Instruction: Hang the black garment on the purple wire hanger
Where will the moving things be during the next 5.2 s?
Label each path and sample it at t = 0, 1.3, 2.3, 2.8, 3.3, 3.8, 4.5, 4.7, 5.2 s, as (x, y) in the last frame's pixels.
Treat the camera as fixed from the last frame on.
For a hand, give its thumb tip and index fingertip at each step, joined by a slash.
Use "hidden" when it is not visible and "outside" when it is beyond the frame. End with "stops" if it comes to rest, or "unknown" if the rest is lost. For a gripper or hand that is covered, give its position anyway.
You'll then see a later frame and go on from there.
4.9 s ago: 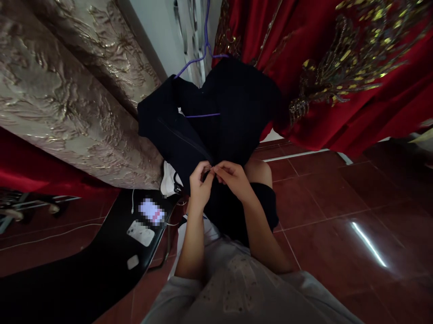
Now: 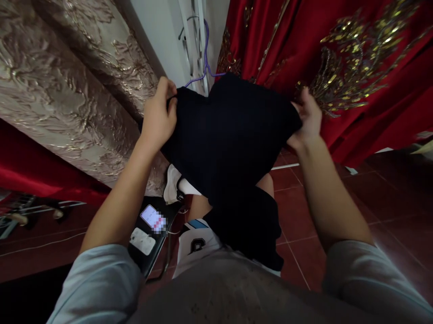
black garment: (230, 153) (198, 198) (217, 162) (223, 155) (222, 153) (220, 155) (216, 167) (212, 170) (221, 150)
purple wire hanger: (206, 75) (168, 135) (193, 76) (195, 83) stops
left hand: (185, 100)/(181, 91) (167, 146)/(170, 146) (189, 158)/(191, 152) (209, 170)/(196, 151) (204, 174)/(183, 162) (209, 180)/(210, 183) (209, 113)/(207, 112) (178, 100)/(179, 104) (152, 142)/(154, 143)
right hand: (294, 86)/(271, 105) (228, 152)/(216, 135) (288, 98)/(271, 103) (218, 171)/(215, 183) (217, 176)/(218, 184) (208, 178)/(209, 184) (209, 104)/(211, 118) (207, 132)/(212, 140) (207, 162)/(209, 169)

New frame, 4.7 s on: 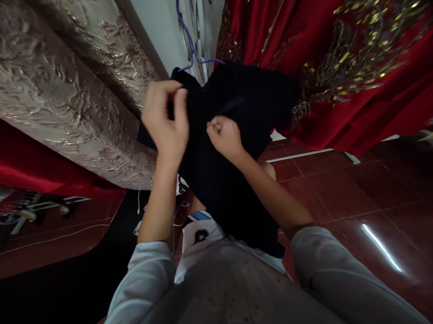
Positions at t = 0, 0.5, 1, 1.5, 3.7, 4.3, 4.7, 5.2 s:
black garment: (213, 162) (222, 142) (215, 179) (226, 191) (229, 146) (223, 196) (197, 190) (212, 152)
purple wire hanger: (195, 61) (195, 61) (195, 61) (195, 61) (196, 58) (164, 117) (183, 105) (203, 48)
left hand: (176, 86)/(176, 91) (151, 135)/(152, 137) (179, 150)/(181, 155) (205, 170)/(204, 172) (167, 94)/(158, 91) (183, 117)/(169, 123) (181, 117)/(175, 111) (175, 143)/(169, 138)
right hand: (207, 123)/(213, 131) (208, 154)/(210, 162) (209, 163)/(216, 154) (207, 130)/(210, 135) (325, 41)/(278, 64) (218, 147)/(213, 122) (218, 144)/(225, 103) (239, 104)/(248, 55)

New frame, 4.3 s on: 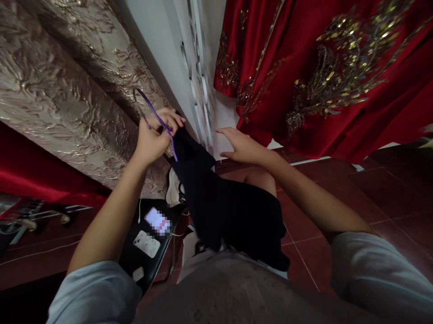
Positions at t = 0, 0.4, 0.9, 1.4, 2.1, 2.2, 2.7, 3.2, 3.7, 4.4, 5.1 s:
black garment: (223, 205) (198, 199) (213, 162) (211, 163) (219, 160) (219, 157) (223, 167) (219, 177) (219, 184) (226, 201) (227, 184)
purple wire hanger: (167, 131) (185, 121) (202, 72) (207, 85) stops
left hand: (185, 130)/(172, 135) (183, 131)/(177, 125) (177, 154)/(172, 149) (186, 170)/(180, 164) (219, 183)/(217, 183) (216, 180)/(215, 178) (214, 144)/(213, 135) (143, 109)/(152, 114) (190, 152)/(191, 155) (203, 177)/(203, 180) (173, 167)/(170, 171)
right hand: (218, 157)/(213, 134) (218, 154)/(224, 117) (237, 117)/(243, 75) (220, 162)/(223, 159) (217, 175)/(218, 188) (215, 161)/(214, 174) (213, 96)/(213, 122) (205, 146)/(208, 158) (226, 171)/(230, 167) (205, 146)/(198, 137) (240, 121)/(248, 131)

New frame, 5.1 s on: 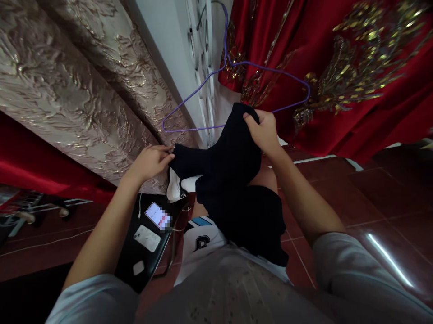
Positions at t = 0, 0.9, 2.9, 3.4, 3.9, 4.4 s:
black garment: (230, 180) (232, 182) (237, 149) (244, 148) (247, 144) hidden
purple wire hanger: (229, 74) (229, 74) (216, 72) (226, 50) (228, 38) hidden
left hand: (175, 161)/(172, 166) (167, 147)/(166, 148) (179, 105)/(176, 106) (193, 82)/(191, 84) (206, 86)/(209, 85) (183, 93)/(186, 83)
right hand: (246, 115)/(254, 126) (252, 117)/(261, 127) (285, 93)/(259, 104) (319, 54)/(294, 69) (338, 79)/(298, 82) unknown

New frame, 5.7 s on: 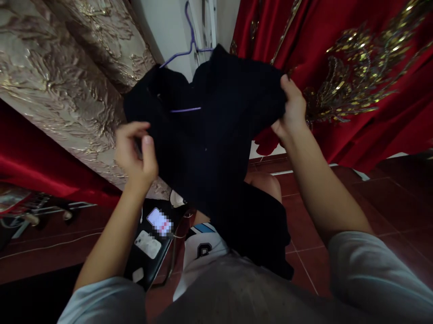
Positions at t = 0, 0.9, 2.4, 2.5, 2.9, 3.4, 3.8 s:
black garment: (216, 157) (231, 157) (221, 159) (221, 160) (220, 172) (229, 156) (224, 202)
purple wire hanger: (194, 51) (207, 88) stops
left hand: (150, 141)/(148, 127) (217, 185)/(215, 176) (222, 179)/(224, 177) (222, 174)/(225, 172) (214, 115)/(209, 117) (181, 151)/(181, 156) (217, 153)/(216, 154)
right hand: (287, 70)/(270, 80) (225, 177)/(231, 192) (228, 86)/(216, 112) (224, 98)/(218, 121) (216, 129)/(217, 142) (220, 163)/(217, 170) (214, 175)/(217, 166)

